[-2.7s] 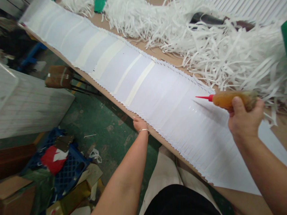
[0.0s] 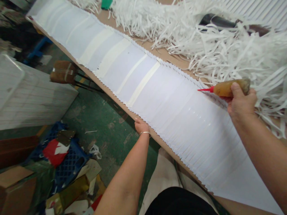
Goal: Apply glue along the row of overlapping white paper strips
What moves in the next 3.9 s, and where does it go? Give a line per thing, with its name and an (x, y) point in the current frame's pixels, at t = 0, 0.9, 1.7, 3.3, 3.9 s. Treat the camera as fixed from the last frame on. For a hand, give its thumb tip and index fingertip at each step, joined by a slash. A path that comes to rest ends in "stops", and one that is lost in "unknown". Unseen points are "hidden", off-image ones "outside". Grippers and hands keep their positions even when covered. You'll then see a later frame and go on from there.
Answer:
amber glue bottle with red nozzle: (229, 88) hidden hidden hidden (215, 121)
left hand: (136, 118)/(141, 121) (136, 119)/(141, 121) (136, 119)/(141, 121) (135, 119)/(141, 121) (124, 111)/(131, 113)

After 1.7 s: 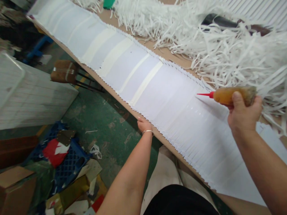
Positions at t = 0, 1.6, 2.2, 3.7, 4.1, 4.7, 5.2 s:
amber glue bottle with red nozzle: hidden hidden (219, 118) (203, 103) (186, 120) (223, 89) (218, 77)
left hand: (138, 117)/(143, 120) (138, 118)/(144, 120) (126, 110)/(133, 112) stops

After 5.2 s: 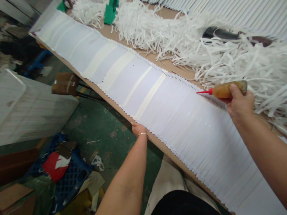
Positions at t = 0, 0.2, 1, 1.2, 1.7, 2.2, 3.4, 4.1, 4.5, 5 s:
amber glue bottle with red nozzle: (227, 90) (224, 92) (199, 126) (192, 135) (208, 127) (222, 89) (190, 129) (220, 100) (218, 85) (208, 98)
right hand: (232, 85)/(238, 86) (227, 88)/(235, 87) unknown

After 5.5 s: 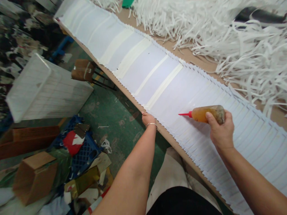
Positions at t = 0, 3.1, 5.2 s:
amber glue bottle with red nozzle: (206, 115) (204, 107) hidden
left hand: (142, 112)/(148, 115) (129, 96)/(132, 100) (128, 96)/(132, 99)
right hand: (207, 115)/(218, 110) (204, 105)/(214, 103) unknown

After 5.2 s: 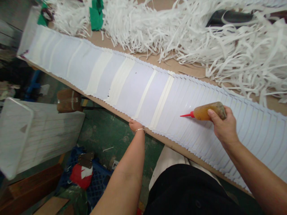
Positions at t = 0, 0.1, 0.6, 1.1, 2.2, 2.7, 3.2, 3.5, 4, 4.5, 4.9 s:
amber glue bottle with red nozzle: hidden (205, 118) (194, 133) (222, 85) hidden (187, 132) (219, 82) (215, 74) (206, 90) (191, 118) (182, 132)
left hand: (129, 121)/(133, 121) (130, 120)/(133, 121) (134, 119)/(133, 121) (131, 119)/(133, 121) (129, 121)/(133, 121) (135, 118)/(134, 120) (129, 121)/(133, 121) stops

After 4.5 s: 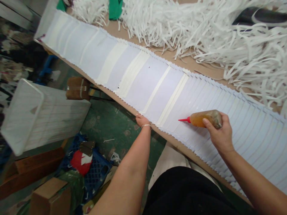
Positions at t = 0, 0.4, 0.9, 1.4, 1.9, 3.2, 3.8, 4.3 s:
amber glue bottle with red nozzle: (204, 119) (194, 132) (235, 81) (227, 75) hidden (230, 76) (217, 82) hidden
right hand: (203, 121)/(215, 113) (191, 137)/(202, 124) (239, 78)/(249, 76) (230, 70)/(239, 69) unknown

